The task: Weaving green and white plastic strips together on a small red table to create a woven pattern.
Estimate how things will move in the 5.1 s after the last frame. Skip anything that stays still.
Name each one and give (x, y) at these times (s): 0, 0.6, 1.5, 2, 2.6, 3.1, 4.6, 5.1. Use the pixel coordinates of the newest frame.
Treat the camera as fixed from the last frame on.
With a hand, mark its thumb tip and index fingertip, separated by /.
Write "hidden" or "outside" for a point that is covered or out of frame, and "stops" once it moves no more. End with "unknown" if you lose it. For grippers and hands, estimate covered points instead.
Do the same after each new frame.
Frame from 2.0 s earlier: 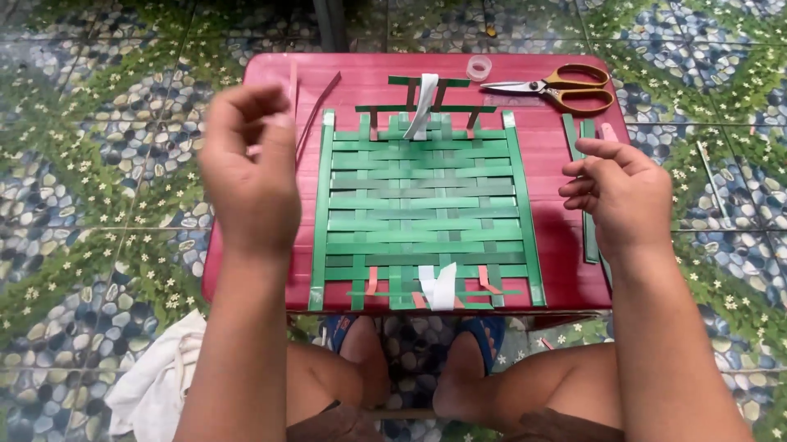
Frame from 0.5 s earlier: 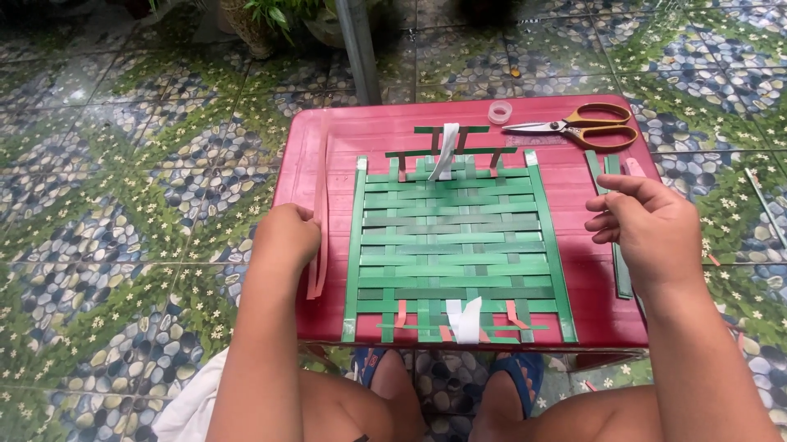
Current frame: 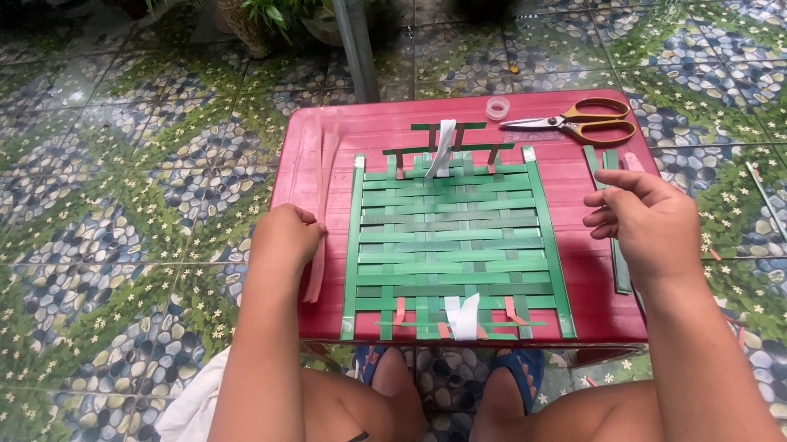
bunch of pink plastic strips: (323, 209) (333, 210) (336, 212) (336, 214) (527, 161) (521, 204) (316, 199) (326, 177)
bunch of loose green strips: (616, 248) (616, 248) (616, 248) (616, 248) (616, 248) (616, 248) (616, 230) (605, 216)
left hand: (320, 228)/(311, 225) (314, 240)/(319, 247) (314, 241)/(319, 247) (317, 235)/(319, 240) (451, 234)/(463, 243) (481, 271)/(499, 283) (321, 214)/(302, 196) (358, 205)/(356, 187)
right hand: (610, 195)/(597, 178) (610, 195)/(597, 179) (610, 193)/(597, 179) (611, 194)/(597, 180) (514, 229)/(495, 195) (510, 222)/(488, 223) (631, 209)/(641, 210) (618, 236)/(622, 217)

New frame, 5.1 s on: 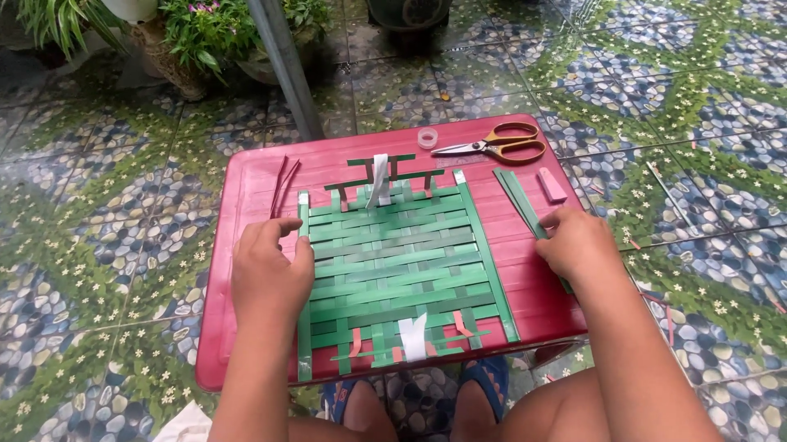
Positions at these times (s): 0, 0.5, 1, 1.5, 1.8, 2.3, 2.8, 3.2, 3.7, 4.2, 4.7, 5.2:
bunch of loose green strips: (534, 225) (522, 195) stops
left hand: (303, 243)/(299, 226) (300, 235)/(292, 209) (301, 248)/(294, 223) (310, 250)/(301, 230) (309, 250)/(305, 232) stops
right hand: (544, 242)/(546, 225) (511, 214)/(505, 194) (515, 218)/(501, 208) (504, 222)/(493, 216) (504, 223)/(492, 216) (504, 225)/(492, 217) (505, 227)/(491, 218) (504, 226)/(491, 217) (502, 226)/(490, 217) (505, 228)/(492, 218) (506, 226)/(493, 217) (511, 225)/(496, 213)

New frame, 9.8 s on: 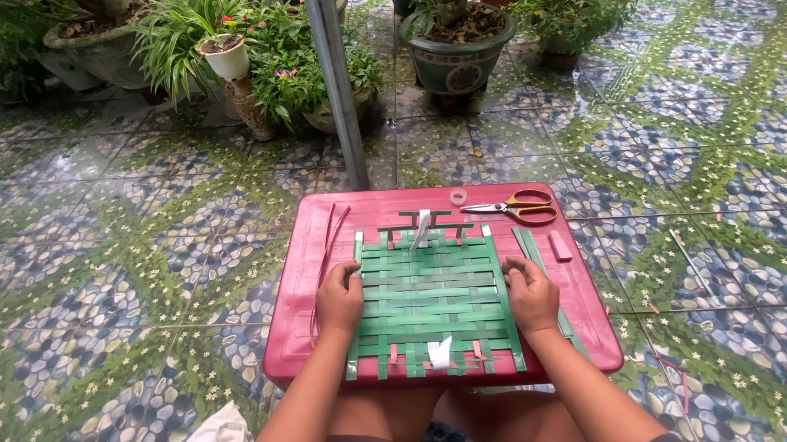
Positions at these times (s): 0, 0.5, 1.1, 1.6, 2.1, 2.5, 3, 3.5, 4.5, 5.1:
left hand: (355, 279)/(360, 270) (354, 278)/(360, 270) (354, 278)/(359, 269) (353, 278)/(360, 271) (353, 278)/(360, 270) (353, 278)/(359, 271) (356, 277)/(360, 270) (357, 277)/(361, 269) (363, 276)/(354, 257) (373, 280)/(358, 264)
right hand: (515, 274)/(506, 261) (515, 273)/(506, 260) (515, 274)/(507, 261) (515, 274)/(506, 261) (515, 275)/(506, 262) (516, 275)/(507, 263) (515, 274)/(506, 264) (517, 272)/(508, 261) (516, 270)/(514, 255) (500, 269)/(503, 259)

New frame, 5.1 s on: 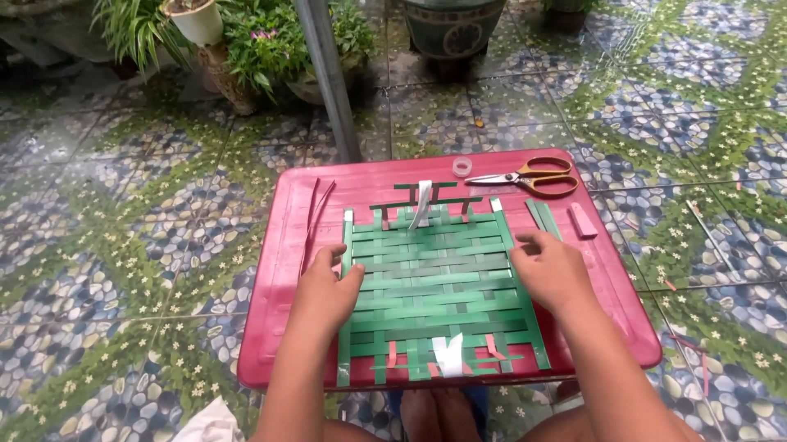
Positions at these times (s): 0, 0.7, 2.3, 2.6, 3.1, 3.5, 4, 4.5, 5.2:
woven green strip mat: (433, 290) (433, 290) (392, 293) (432, 269) (434, 266) (439, 276) (445, 269) (441, 269) (431, 273)
green border strip with taped ends: (518, 280) (518, 280) (496, 289) (532, 269) (535, 260) (533, 272) (542, 267) (537, 269) (529, 273)
left hand: (361, 270)/(343, 250) (357, 269)/(334, 255) (344, 397)/(339, 363) (310, 254)/(352, 249) (343, 257)/(343, 240) (349, 264)/(343, 253) (344, 267)/(340, 255) (343, 265)/(336, 256) (350, 272)/(355, 270)
right hand: (515, 253)/(517, 241) (523, 263)/(519, 252) (492, 265)/(489, 256) (537, 250)/(530, 246) (539, 243)/(531, 233) (542, 257)/(536, 245) (554, 255)/(544, 244) (544, 256)/(535, 246) (534, 256)/(526, 251)

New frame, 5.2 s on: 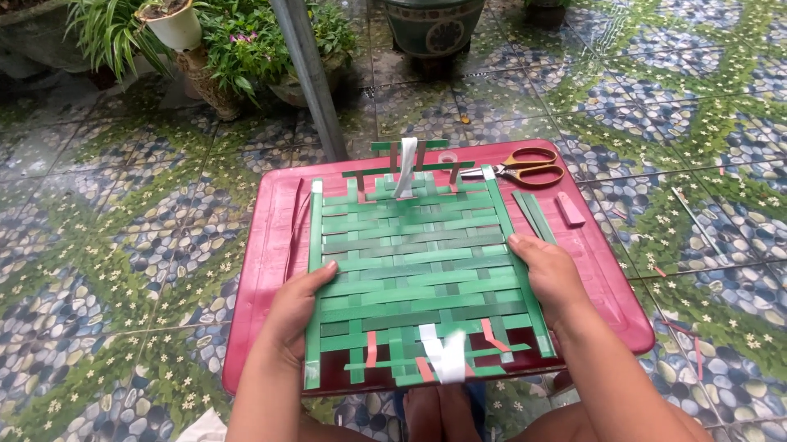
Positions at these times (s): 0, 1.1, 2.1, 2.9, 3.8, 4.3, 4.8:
woven green strip mat: (418, 264) (394, 256) (377, 241) (374, 240) (378, 245) stops
green border strip with taped ends: (516, 258) (500, 285) stops
left hand: (335, 268)/(340, 266) (307, 261)/(318, 260) (292, 253)/(303, 249) (290, 252)/(298, 249) (297, 251)/(307, 251) stops
right hand: (522, 242)/(514, 237) (519, 246)/(521, 234) (466, 283)/(463, 305) (490, 276)/(490, 302) (485, 262)/(497, 283) (488, 262)/(498, 279) (506, 255)/(508, 260)

